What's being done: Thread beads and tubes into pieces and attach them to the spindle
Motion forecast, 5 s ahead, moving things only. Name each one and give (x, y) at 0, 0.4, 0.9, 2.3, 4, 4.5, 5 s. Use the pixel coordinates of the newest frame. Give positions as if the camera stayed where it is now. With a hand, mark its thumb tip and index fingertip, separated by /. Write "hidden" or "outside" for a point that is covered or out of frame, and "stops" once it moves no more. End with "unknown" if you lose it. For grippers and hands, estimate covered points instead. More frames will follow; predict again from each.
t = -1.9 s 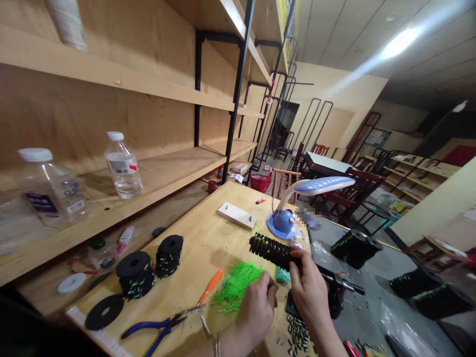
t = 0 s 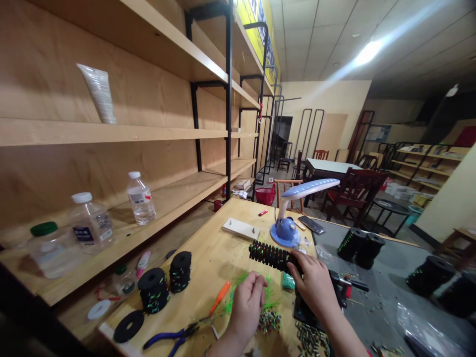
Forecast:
left hand: (266, 275)/(267, 286) (277, 277)/(273, 277) (266, 284)/(263, 298) (246, 298)/(250, 292) unknown
right hand: (291, 262)/(291, 253) (291, 265)/(290, 255) (292, 284)/(289, 264) (277, 243)/(276, 247) unknown

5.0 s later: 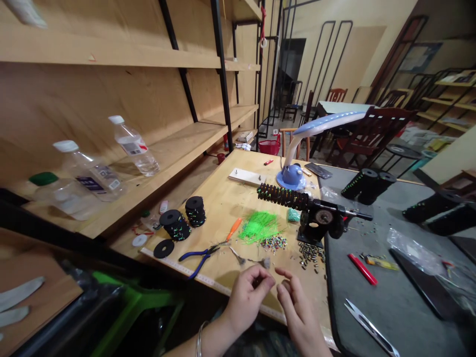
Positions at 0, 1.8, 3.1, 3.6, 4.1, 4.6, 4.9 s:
thin needle with orange tubes: (223, 244) (229, 255) (274, 305) (275, 304) (273, 303) (271, 303) (265, 297)
left hand: (275, 276)/(272, 287) (235, 258)/(232, 257) (281, 303)/(273, 310) (282, 304)/(274, 311) (280, 303)/(273, 307) (280, 301)/(273, 306) (271, 297)/(264, 304)
right hand: (280, 285)/(275, 273) (278, 290)/(275, 300) (282, 300)/(279, 313) (281, 302)/(276, 307) (281, 303)/(280, 314) (280, 306)/(278, 315) (289, 308)/(283, 296)

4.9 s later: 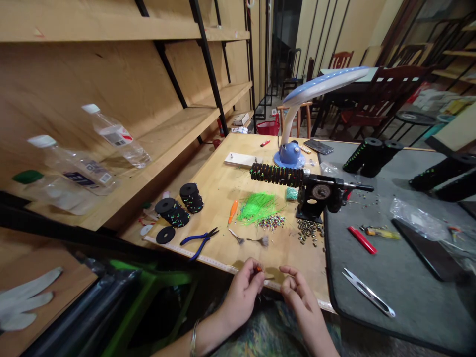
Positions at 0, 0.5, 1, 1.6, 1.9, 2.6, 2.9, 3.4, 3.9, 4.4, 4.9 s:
thin needle with orange tubes: (261, 272) (260, 274) (259, 275) (261, 278) (261, 279) (267, 283) (268, 285) (266, 284) (264, 292) hidden hidden
left hand: (267, 271)/(262, 278) (263, 276)/(262, 281) (261, 277)/(262, 281) (258, 280)/(263, 282) (258, 281)/(264, 285) (260, 286)/(268, 288) (262, 288)/(270, 289) (265, 288)/(269, 292) (274, 299)/(271, 298) (272, 290)/(272, 298) unknown
right hand: (285, 279)/(281, 270) (278, 284)/(282, 297) (275, 290)/(281, 306) (274, 292)/(281, 308) (273, 291)/(280, 307) (275, 284)/(277, 297) (276, 283)/(274, 286) (281, 276)/(282, 287) (283, 276)/(284, 288) (280, 279)/(280, 289) unknown

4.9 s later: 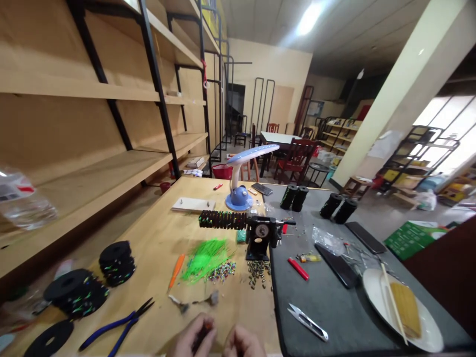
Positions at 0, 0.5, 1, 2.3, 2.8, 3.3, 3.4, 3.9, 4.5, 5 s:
needle tool with gray lump: (182, 306) (182, 306) (182, 306) (182, 306) (181, 309) (201, 345) (202, 348) (209, 348) (214, 344) (212, 342)
thin needle with orange tubes: hidden hidden (212, 340) hidden (141, 295) stops

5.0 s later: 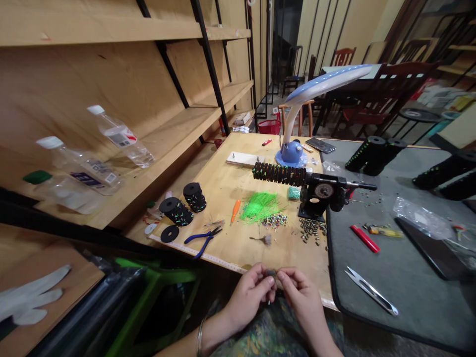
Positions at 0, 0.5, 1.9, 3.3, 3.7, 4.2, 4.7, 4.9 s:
right hand: (278, 273)/(277, 278) (278, 276)/(276, 280) (281, 275)/(279, 281) (274, 278)/(276, 293) stops

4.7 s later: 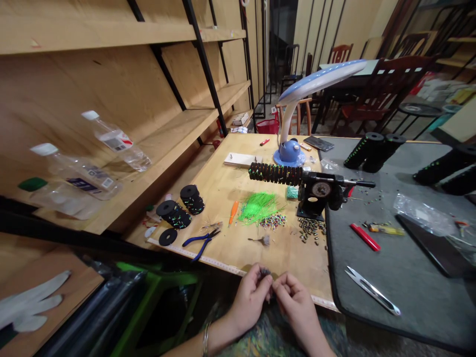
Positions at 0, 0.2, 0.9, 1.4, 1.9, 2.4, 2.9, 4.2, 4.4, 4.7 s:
needle tool with gray lump: (266, 274) (265, 274) (266, 274) (267, 277) (268, 280) (266, 281) (264, 281) (257, 270) stops
left hand: (275, 273)/(268, 282) (276, 274)/(270, 282) (276, 275)/(270, 282) (274, 279)/(271, 285) (278, 285)/(272, 288) (275, 293)/(274, 287) (279, 289)/(276, 291) (268, 270)/(271, 268) (274, 282)/(274, 265) (274, 271)/(272, 275)
right hand: (272, 279)/(276, 293) (273, 278)/(276, 293) (272, 279)/(276, 293) (275, 277)/(274, 283) (285, 271)/(285, 281) (285, 273)/(286, 284) (280, 277)/(281, 287) (284, 283)/(288, 295) (284, 282)/(288, 294) (279, 284)/(283, 295)

